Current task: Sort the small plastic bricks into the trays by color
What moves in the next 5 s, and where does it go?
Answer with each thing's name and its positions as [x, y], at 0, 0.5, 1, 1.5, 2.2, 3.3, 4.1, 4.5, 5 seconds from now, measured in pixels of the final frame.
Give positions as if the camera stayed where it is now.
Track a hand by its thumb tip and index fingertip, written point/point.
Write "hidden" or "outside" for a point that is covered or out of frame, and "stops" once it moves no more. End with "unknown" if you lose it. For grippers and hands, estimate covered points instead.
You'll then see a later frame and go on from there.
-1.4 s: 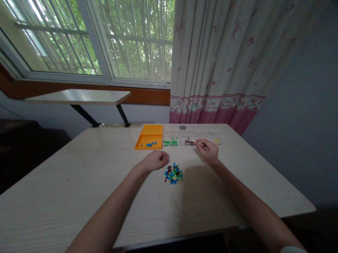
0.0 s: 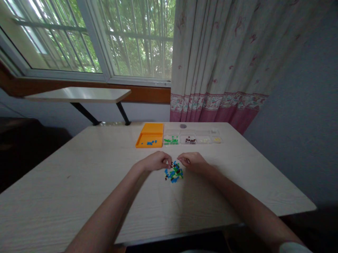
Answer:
small brown brick: hidden hidden hidden [176, 163] [176, 157] [190, 141] hidden hidden hidden
left hand: [170, 168]/[171, 167] [169, 168]/[171, 168] [167, 169]/[170, 170] [172, 164]/[174, 164] [175, 159]/[174, 159] [168, 158]/[168, 159] [166, 159]/[168, 161] [167, 165]/[171, 164] [169, 163]/[173, 164]
right hand: [181, 161]/[178, 160] [180, 163]/[178, 162] [179, 165]/[176, 164] [177, 166]/[176, 165] [178, 161]/[176, 157] [192, 144]/[191, 141] [196, 139]/[196, 135] [182, 161]/[179, 160] [178, 165]/[176, 164]

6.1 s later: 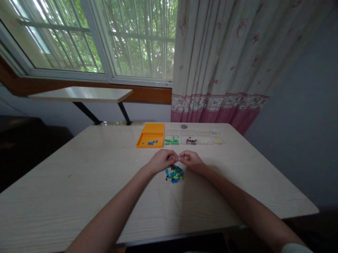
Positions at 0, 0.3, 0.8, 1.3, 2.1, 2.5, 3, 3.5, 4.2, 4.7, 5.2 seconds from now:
small blue brick: [178, 157] [178, 157] [178, 155] [167, 141] [167, 140] [161, 139] [154, 141] hidden hidden hidden hidden
left hand: [177, 159]/[177, 160] [178, 159]/[177, 159] [176, 154]/[175, 155] [167, 144]/[167, 142] [166, 143]/[166, 141] [161, 141]/[161, 140] [153, 141]/[152, 140] [176, 155]/[178, 155] [178, 157]/[179, 157] stops
right hand: [179, 159]/[179, 159] [179, 158]/[179, 157] [180, 157]/[179, 157] [182, 166]/[175, 165] [181, 169]/[177, 168] [180, 169]/[178, 167] [180, 168]/[178, 167] [183, 155]/[181, 154] stops

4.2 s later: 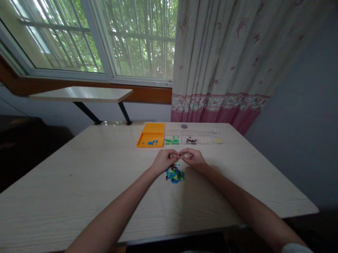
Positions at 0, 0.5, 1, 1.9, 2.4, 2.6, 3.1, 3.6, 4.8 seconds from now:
small brown brick: [180, 155] [180, 154] [180, 154] [187, 148] [195, 141] hidden hidden hidden hidden
left hand: [179, 157]/[179, 157] [178, 155]/[179, 156] [179, 156]/[179, 156] [174, 156]/[174, 157] [174, 155]/[174, 156] [173, 155]/[173, 155] [166, 159]/[168, 161] [163, 167]/[165, 166] [177, 160]/[177, 159]
right hand: [182, 157]/[179, 153] [182, 157]/[181, 154] [182, 157]/[181, 155] [189, 151]/[188, 149] [197, 142]/[197, 140] [199, 141]/[199, 139] [185, 157]/[183, 156] [180, 166]/[178, 165] [180, 161]/[178, 157]

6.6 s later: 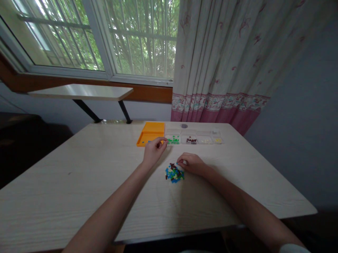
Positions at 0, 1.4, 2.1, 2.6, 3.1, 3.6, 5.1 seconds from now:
small blue brick: hidden [179, 156] [179, 155] [170, 144] [171, 144] [166, 140] hidden
left hand: [167, 142]/[167, 142] [174, 152]/[174, 152] [178, 157]/[177, 155] [170, 146]/[168, 144] [170, 146]/[169, 144] [166, 144]/[165, 141] [171, 153]/[172, 152]
right hand: [180, 164]/[177, 164] [181, 157]/[180, 156] [181, 156]/[180, 155] [181, 162]/[179, 162] [179, 167]/[174, 166] [180, 167]/[175, 166] [180, 159]/[179, 158]

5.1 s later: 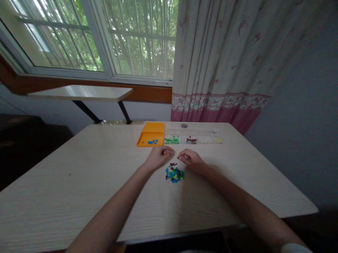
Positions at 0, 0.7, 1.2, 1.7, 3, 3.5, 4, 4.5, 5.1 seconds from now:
small brown brick: [178, 157] [179, 154] [189, 145] [196, 141] hidden hidden hidden hidden hidden
left hand: [172, 153]/[173, 152] [177, 156]/[178, 158] [170, 156]/[171, 158] [167, 163]/[163, 165] [168, 164]/[163, 166] [167, 160]/[165, 163] [165, 164]/[167, 166] [172, 159]/[172, 162] [178, 157]/[177, 158]
right hand: [180, 158]/[179, 158] [181, 157]/[179, 153] [191, 148]/[189, 145] [198, 143]/[196, 140] [198, 140]/[196, 136] [184, 155]/[181, 153] [182, 157]/[179, 157] [180, 161]/[177, 160] [180, 158]/[179, 157]

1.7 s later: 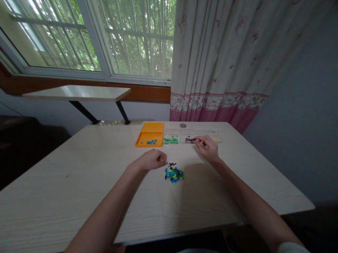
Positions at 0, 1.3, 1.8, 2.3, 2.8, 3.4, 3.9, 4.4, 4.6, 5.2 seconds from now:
small brown brick: hidden hidden hidden hidden [176, 159] [177, 156] [178, 156] [178, 157] [182, 152] [194, 141]
left hand: [166, 163]/[162, 165] [167, 164]/[162, 166] [165, 161]/[164, 163] [164, 165]/[166, 166] [171, 159]/[171, 162] [177, 157]/[175, 158] [177, 157]/[176, 159] [178, 159]/[177, 161] [174, 155]/[175, 156] [167, 159]/[167, 162]
right hand: [196, 142]/[195, 139] [197, 139]/[195, 136] [183, 154]/[180, 153] [181, 157]/[178, 157] [179, 161]/[176, 160] [179, 158]/[178, 157] [180, 158]/[179, 157] [180, 159]/[179, 159] [184, 154]/[183, 154] [196, 143]/[195, 142]

